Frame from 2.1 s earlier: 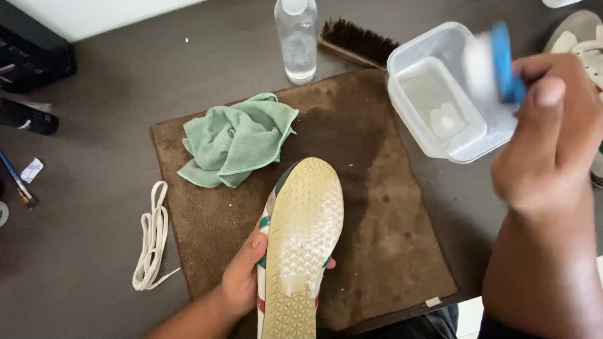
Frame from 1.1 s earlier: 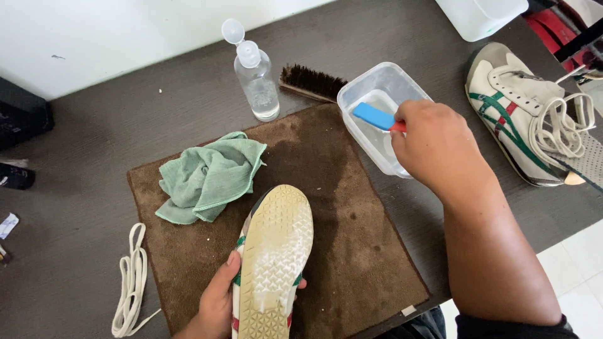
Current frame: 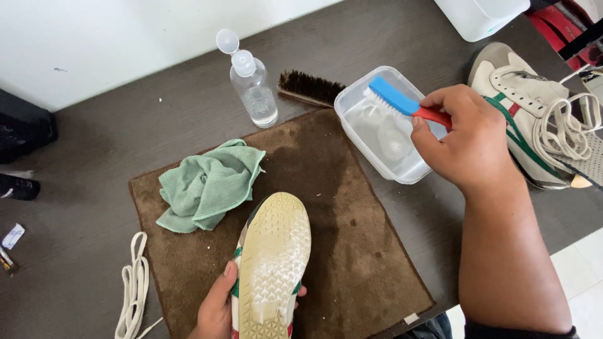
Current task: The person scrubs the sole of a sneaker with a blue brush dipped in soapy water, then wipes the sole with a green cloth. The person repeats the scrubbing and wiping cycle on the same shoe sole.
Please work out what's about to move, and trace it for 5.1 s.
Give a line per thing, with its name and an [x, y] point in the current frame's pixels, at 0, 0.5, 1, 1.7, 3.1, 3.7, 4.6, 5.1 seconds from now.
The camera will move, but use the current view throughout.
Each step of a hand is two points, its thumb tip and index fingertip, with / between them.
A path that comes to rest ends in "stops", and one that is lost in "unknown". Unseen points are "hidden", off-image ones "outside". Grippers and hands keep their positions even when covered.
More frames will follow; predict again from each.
blue scrub brush with red handle: [405, 104] [410, 96] [405, 96] [406, 91] [404, 91] [401, 95] [401, 96] [397, 100]
right hand: [421, 120]/[427, 106] [425, 112]/[442, 108] [413, 116]/[438, 117] [411, 114]/[435, 124] [409, 117]/[429, 124] [407, 120]/[418, 94] [409, 119]/[443, 67] [407, 120]/[419, 92]

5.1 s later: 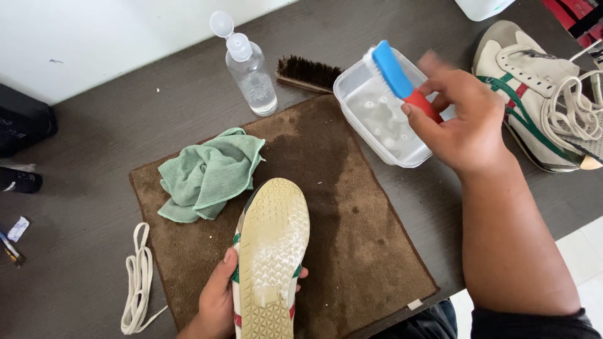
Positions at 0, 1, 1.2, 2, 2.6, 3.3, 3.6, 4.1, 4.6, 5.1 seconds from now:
white sneaker with tan sole, unlaced: [271, 266] [268, 281] [264, 282] [262, 292] [265, 293] [260, 291] [263, 293] [267, 292] [264, 298] [270, 296]
blue scrub brush with red handle: [399, 81] [284, 210] [297, 232] [300, 265] [306, 251] [299, 278] [299, 264] [303, 245] [294, 273] [305, 226]
left hand: [230, 252]/[291, 249] [232, 250]/[283, 241] [233, 254]/[291, 252] [240, 267]/[273, 213] [240, 269]/[275, 217] [238, 266]/[268, 215] [242, 267]/[272, 217] [242, 266]/[272, 216] [245, 269]/[277, 219] [249, 270]/[278, 219]
right hand: [409, 102]/[421, 72] [316, 205]/[289, 199] [305, 220]/[299, 210] [295, 218]/[302, 219] [306, 198]/[305, 205] [292, 232]/[302, 233] [297, 213]/[300, 218] [302, 195]/[320, 204] [285, 224]/[297, 230] [300, 183]/[313, 191]

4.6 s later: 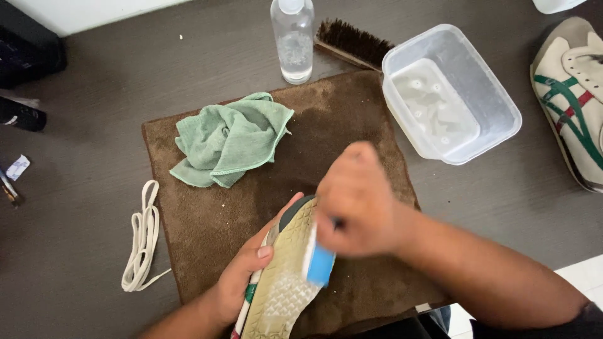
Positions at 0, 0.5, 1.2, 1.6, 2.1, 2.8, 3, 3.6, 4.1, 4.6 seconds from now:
white sneaker with tan sole, unlaced: [284, 281] [290, 280] [297, 282] [292, 286] [295, 282] [287, 276] [282, 273] [277, 272] [276, 276] [279, 279]
blue scrub brush with red handle: [321, 261] [336, 211] [330, 225] [319, 276] [338, 212] [337, 210] [331, 242] [327, 272] [324, 244] [324, 246]
left hand: [270, 249]/[302, 198] [273, 250]/[303, 198] [283, 254]/[310, 200] [281, 247]/[310, 204] [275, 244]/[304, 201] [265, 238]/[299, 197] [260, 236]/[294, 194] [252, 233]/[287, 192] [251, 234]/[284, 193] [258, 232]/[290, 195]
right hand: [318, 206]/[328, 215] [338, 164]/[349, 174] [334, 172]/[341, 184] [296, 252]/[324, 232] [333, 169]/[354, 177] [334, 162]/[348, 174] [333, 184]/[334, 198] [313, 221]/[331, 227] [326, 186]/[334, 196] [315, 193]/[331, 203]

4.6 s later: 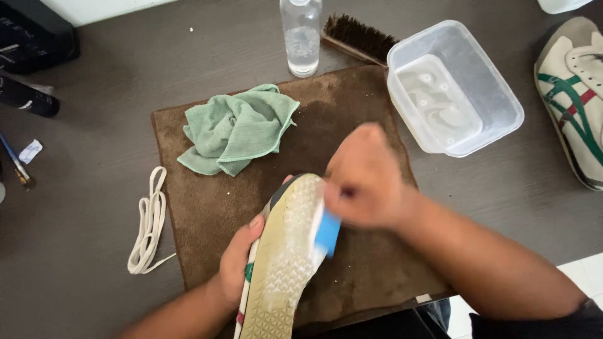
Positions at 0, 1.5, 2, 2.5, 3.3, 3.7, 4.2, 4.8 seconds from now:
white sneaker with tan sole, unlaced: [282, 263] [291, 275] [297, 275] [296, 276] [277, 279] [276, 276] [281, 267] [281, 260]
blue scrub brush with red handle: [327, 229] [321, 256] [322, 233] [321, 241] [293, 291] [290, 303] [306, 267] [314, 246]
left hand: [262, 216]/[295, 183] [287, 229]/[311, 193] [290, 228]/[315, 192] [289, 227]/[312, 192] [289, 225]/[312, 189] [288, 224]/[311, 190] [276, 219]/[299, 184] [263, 217]/[287, 175]
right hand: [320, 177]/[335, 189] [309, 211]/[328, 212] [316, 180]/[329, 191] [317, 191]/[330, 198] [296, 236]/[317, 254] [275, 274]/[303, 264] [301, 219]/[327, 224] [310, 198]/[334, 206]

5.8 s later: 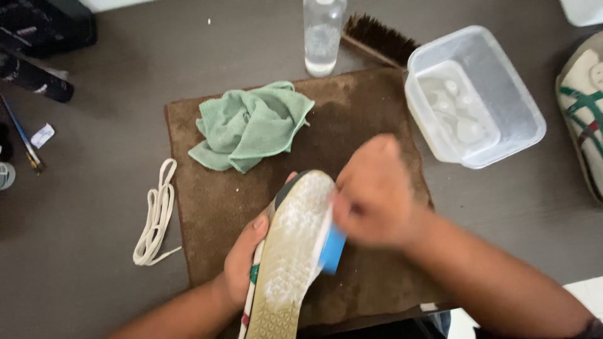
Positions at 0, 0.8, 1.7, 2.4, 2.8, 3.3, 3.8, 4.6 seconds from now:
white sneaker with tan sole, unlaced: [287, 263] [286, 264] [285, 264] [298, 269] [300, 270] [305, 269] [294, 280] [297, 277]
blue scrub brush with red handle: [332, 245] [340, 227] [342, 241] [352, 198] [334, 236] [344, 216] [323, 279] [319, 270]
left hand: [267, 218]/[297, 178] [265, 217]/[299, 183] [263, 218]/[298, 194] [278, 229]/[315, 196] [285, 228]/[321, 201] [292, 226]/[328, 196] [300, 232]/[333, 228] [304, 228]/[332, 197]
right hand: [335, 190]/[342, 197] [345, 168]/[350, 186] [342, 183]/[351, 199] [349, 153]/[371, 168] [329, 179]/[345, 196] [340, 166]/[363, 181] [308, 229]/[332, 234] [323, 209]/[340, 220]

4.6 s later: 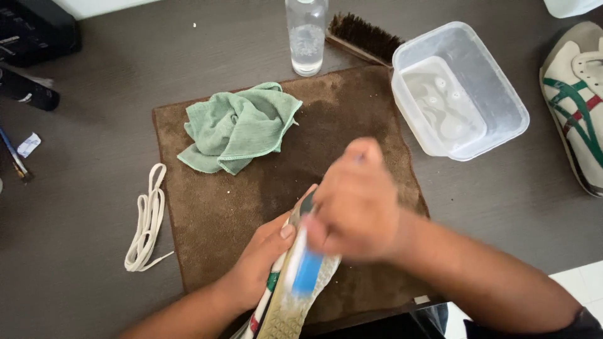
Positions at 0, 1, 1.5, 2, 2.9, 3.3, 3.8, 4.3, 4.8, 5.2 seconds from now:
white sneaker with tan sole, unlaced: [287, 277] [277, 276] [288, 267] [277, 262] [274, 259] [276, 261] [257, 253] [257, 258] [258, 263] [254, 259]
blue scrub brush with red handle: [307, 268] [292, 290] [317, 235] [296, 290] [310, 277] [316, 285] [343, 147] [330, 121] [294, 130] hidden
left hand: [292, 227]/[321, 195] [286, 227]/[309, 188] [276, 223]/[303, 186] [262, 220]/[288, 182] [252, 219]/[284, 209] [255, 218]/[288, 190] [217, 193]/[280, 179] [218, 181]/[271, 177] [214, 192]/[273, 181] [213, 196]/[271, 183]
right hand: [309, 207]/[327, 217] [307, 245]/[312, 259] [321, 186]/[343, 198] [287, 250]/[315, 254] [304, 231]/[328, 238] [305, 239]/[334, 247] [365, 134]/[360, 155] [346, 138]/[357, 136] [298, 167]/[292, 144] [257, 142]/[225, 110]

